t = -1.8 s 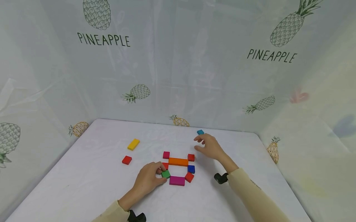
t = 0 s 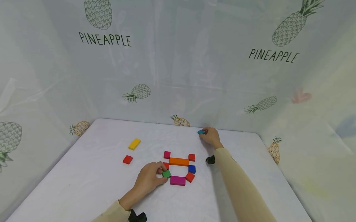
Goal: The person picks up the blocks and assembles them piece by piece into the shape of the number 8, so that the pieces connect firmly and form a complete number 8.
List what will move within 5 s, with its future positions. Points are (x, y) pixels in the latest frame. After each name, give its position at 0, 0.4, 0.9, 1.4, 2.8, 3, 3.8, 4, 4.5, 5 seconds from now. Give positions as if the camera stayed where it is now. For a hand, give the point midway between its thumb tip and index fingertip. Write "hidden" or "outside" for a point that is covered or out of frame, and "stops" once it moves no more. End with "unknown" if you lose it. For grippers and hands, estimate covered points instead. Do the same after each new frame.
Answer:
small teal square block: (201, 132) (201, 133) (198, 136) (194, 139) hidden (190, 150) stops
right hand: (203, 134) (203, 135) (199, 137) (195, 141) unknown

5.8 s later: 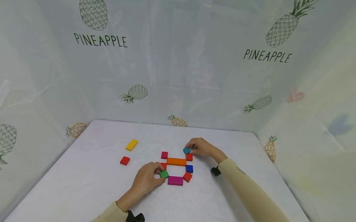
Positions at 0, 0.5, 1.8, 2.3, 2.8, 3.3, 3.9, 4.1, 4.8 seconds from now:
small red square block: (125, 161) (125, 161) (125, 161) (125, 161) (125, 160) (127, 161) (136, 155) (140, 152) (162, 146)
left hand: (164, 180) (164, 180) (134, 163) (123, 163) (123, 165) (126, 165) (135, 159) (139, 156) (162, 149)

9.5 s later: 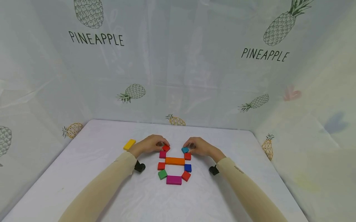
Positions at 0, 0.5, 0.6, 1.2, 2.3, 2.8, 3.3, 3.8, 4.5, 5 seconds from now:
yellow rectangular block: (130, 144) (130, 144) (130, 144) (130, 144) (130, 144) (130, 144) (130, 143) (133, 143) (151, 137) (165, 137)
left hand: (167, 150) (166, 149) (166, 149) (156, 144) (132, 143) (131, 146) (130, 145) (133, 144) (152, 139) (166, 139)

